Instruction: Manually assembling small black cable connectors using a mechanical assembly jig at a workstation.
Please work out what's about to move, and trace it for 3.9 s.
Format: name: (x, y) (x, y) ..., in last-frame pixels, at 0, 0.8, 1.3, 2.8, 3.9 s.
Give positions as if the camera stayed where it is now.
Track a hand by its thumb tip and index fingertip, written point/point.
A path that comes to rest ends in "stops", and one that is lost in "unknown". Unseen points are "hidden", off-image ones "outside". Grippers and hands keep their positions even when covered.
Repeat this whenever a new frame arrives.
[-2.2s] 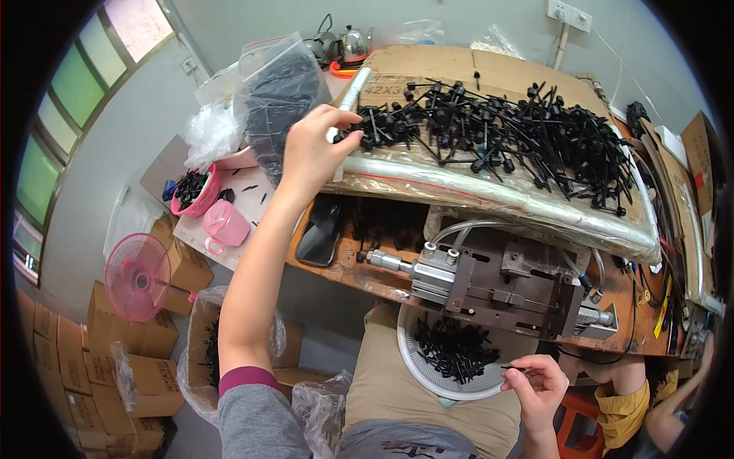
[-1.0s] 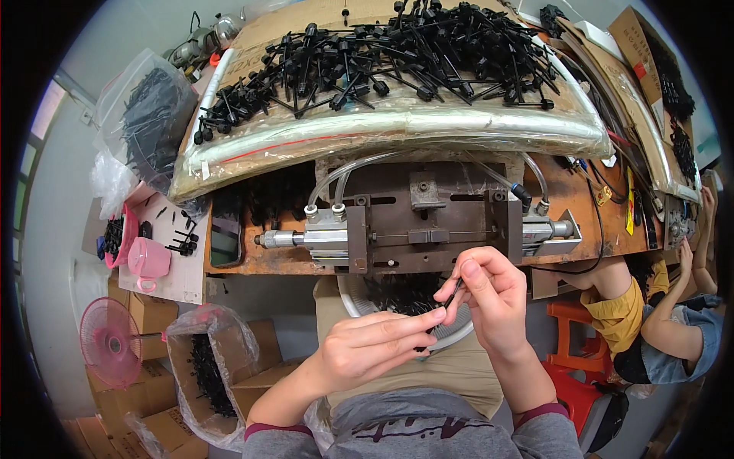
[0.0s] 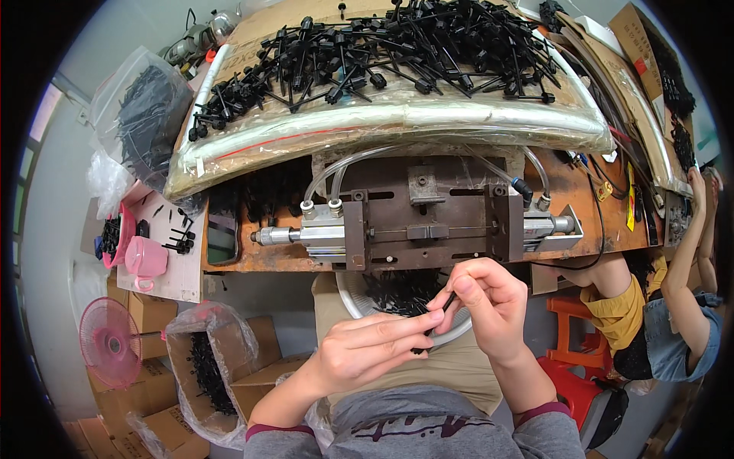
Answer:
black plastic connector stem: (447, 303) (448, 293) (417, 236) hidden hidden
left hand: (418, 352)/(422, 336) (414, 352)/(429, 334) (421, 300)/(424, 279) (414, 338)/(420, 319) (387, 341)/(387, 321)
right hand: (459, 282)/(444, 280) (449, 292)/(436, 293) (456, 300)/(448, 286) (435, 334)/(434, 331) (406, 348)/(399, 345)

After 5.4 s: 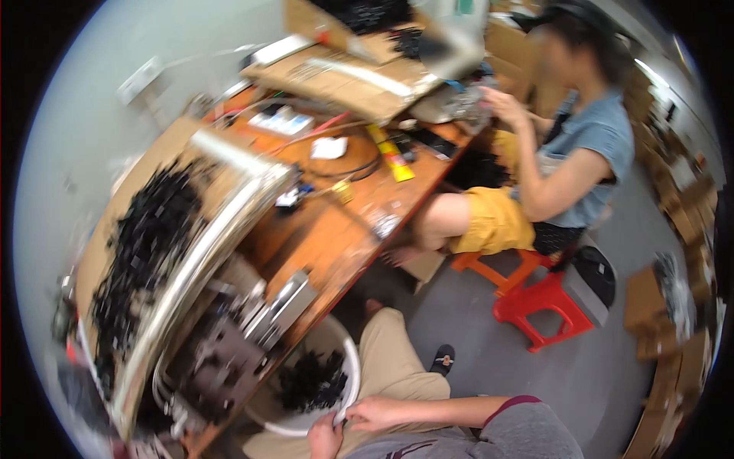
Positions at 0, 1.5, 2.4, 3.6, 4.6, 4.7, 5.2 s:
left hand: (342, 424)/(335, 413) (170, 422)/(144, 429) unknown
right hand: (353, 430)/(350, 419) (367, 421)/(363, 414) (364, 420)/(362, 414) (267, 440)/(255, 438) (169, 416)/(163, 407) (177, 424)/(171, 415) (251, 442)/(252, 432)

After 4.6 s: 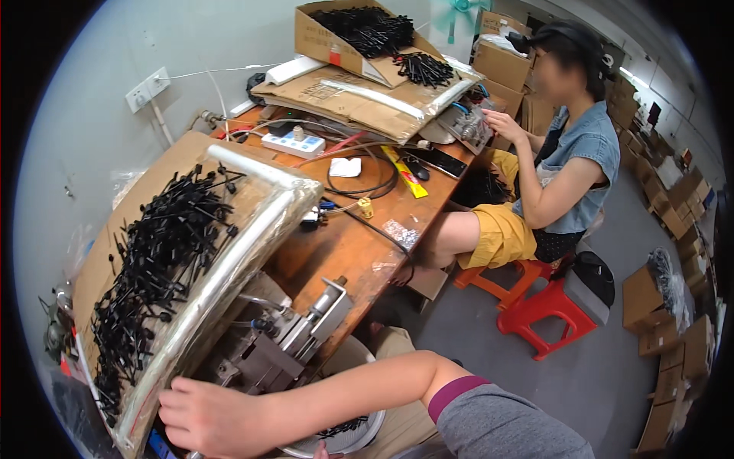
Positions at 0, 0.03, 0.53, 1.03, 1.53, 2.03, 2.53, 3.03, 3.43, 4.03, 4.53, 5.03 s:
left hand: outside/(320, 447) (344, 458)/(324, 444) (341, 452)/(332, 444) (347, 457)/(339, 447) (354, 456)/(343, 443) (349, 450)/(342, 438) (350, 450)/(344, 439) (347, 451)/(341, 440) (346, 451)/(340, 442) (347, 451)/(341, 442) stops
right hand: (192, 437)/(185, 428) (202, 446)/(195, 436) outside/(290, 449) outside outside (245, 438)/(235, 434) (152, 359)/(140, 349) (147, 361)/(135, 334) (147, 362)/(139, 332) (156, 335)/(150, 326) (169, 319)/(163, 312) (174, 300)/(166, 293)

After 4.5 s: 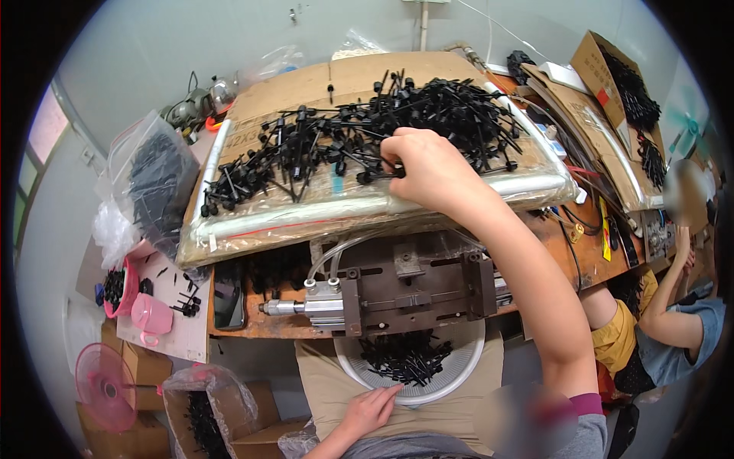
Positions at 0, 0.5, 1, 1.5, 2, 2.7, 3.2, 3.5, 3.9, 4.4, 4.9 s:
black plastic connector stem: hidden (428, 158) (483, 149) (432, 363) (411, 328) (415, 295) (415, 296) (416, 301) hidden hidden hidden
black plastic connector stem: hidden (432, 158) (486, 141) (461, 343) (500, 306) (471, 335) (491, 330) (465, 339) (445, 360) (422, 310) (416, 294)
black plastic connector stem: hidden hidden hidden hidden (551, 294) (525, 321) (468, 386) (485, 391) (484, 387) (483, 380) (494, 348)
left hand: (393, 398)/(400, 386) (399, 400)/(408, 386) (429, 392)/(436, 371) (418, 378)/(425, 356) (395, 371)/(403, 354) (420, 341)/(420, 328) (419, 342)/(419, 329) (434, 361)/(435, 334) (442, 392)/(450, 368) (428, 364)/(431, 343) (423, 341)/(420, 327)
right hand: (398, 179)/(399, 169) (421, 169)/(416, 157) (449, 180)/(443, 173) (443, 370)/(432, 359) (509, 317)/(499, 303) (481, 345)/(477, 326) (471, 359)/(460, 346) (450, 368)/(455, 370) (432, 390)/(434, 387) (476, 371)/(449, 355) (502, 360)/(498, 328)

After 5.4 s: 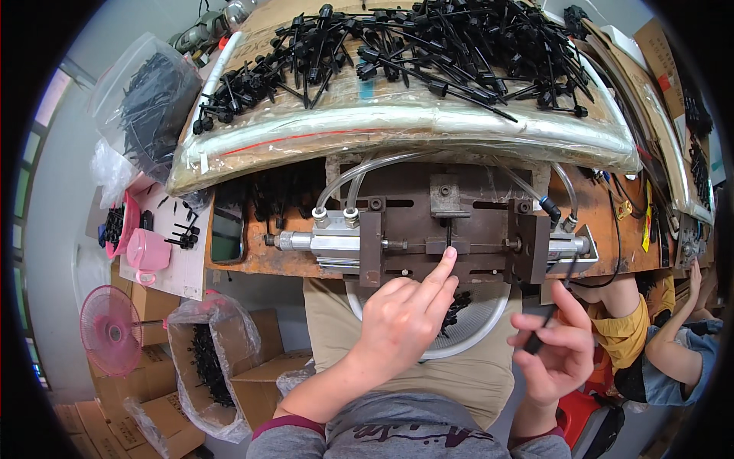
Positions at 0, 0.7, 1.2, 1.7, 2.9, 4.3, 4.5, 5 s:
black plastic connector stem: (549, 316) (449, 238) (451, 238) hidden hidden hidden hidden hidden
black plastic connector stem: hidden hidden hidden (462, 66) (449, 271) hidden hidden hidden
left hand: (446, 300)/(447, 284) (432, 377)/(437, 360) (435, 367)/(451, 328) (432, 369)/(449, 335) (208, 127)/(197, 115) (428, 350)/(453, 345) (432, 348)/(464, 351) (424, 353)/(457, 352)
right hand: (509, 352)/(542, 323) (450, 300)/(451, 286) (447, 305)/(454, 283) (473, 68)/(475, 66) (450, 279)/(448, 254) (506, 278)/(489, 288) (523, 293)/(508, 304) (519, 328)/(504, 339)

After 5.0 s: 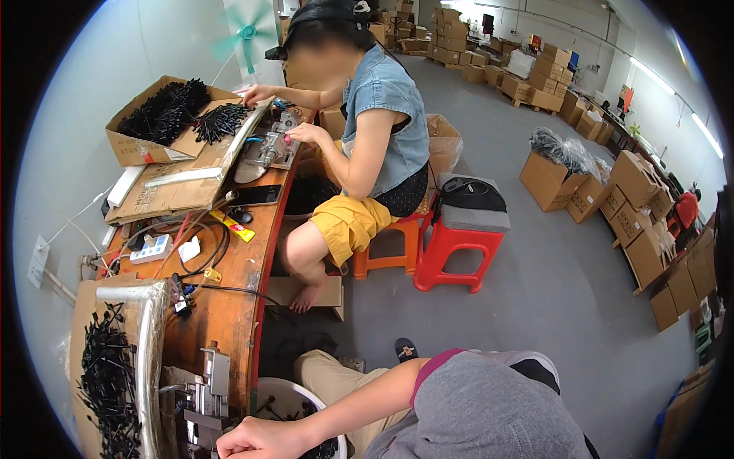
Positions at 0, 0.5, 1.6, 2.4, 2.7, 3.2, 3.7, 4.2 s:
bunch of black connector stems: hidden hidden (140, 416) (130, 422) (129, 420) (108, 405) (160, 428) (238, 456)
left hand: outside outside outside outside outside outside/(321, 455) outside outside
right hand: outside outside (262, 454)/(258, 456) (137, 420)/(126, 413) (139, 421)/(127, 410) (112, 417)/(111, 404) (157, 435)/(159, 435) outside

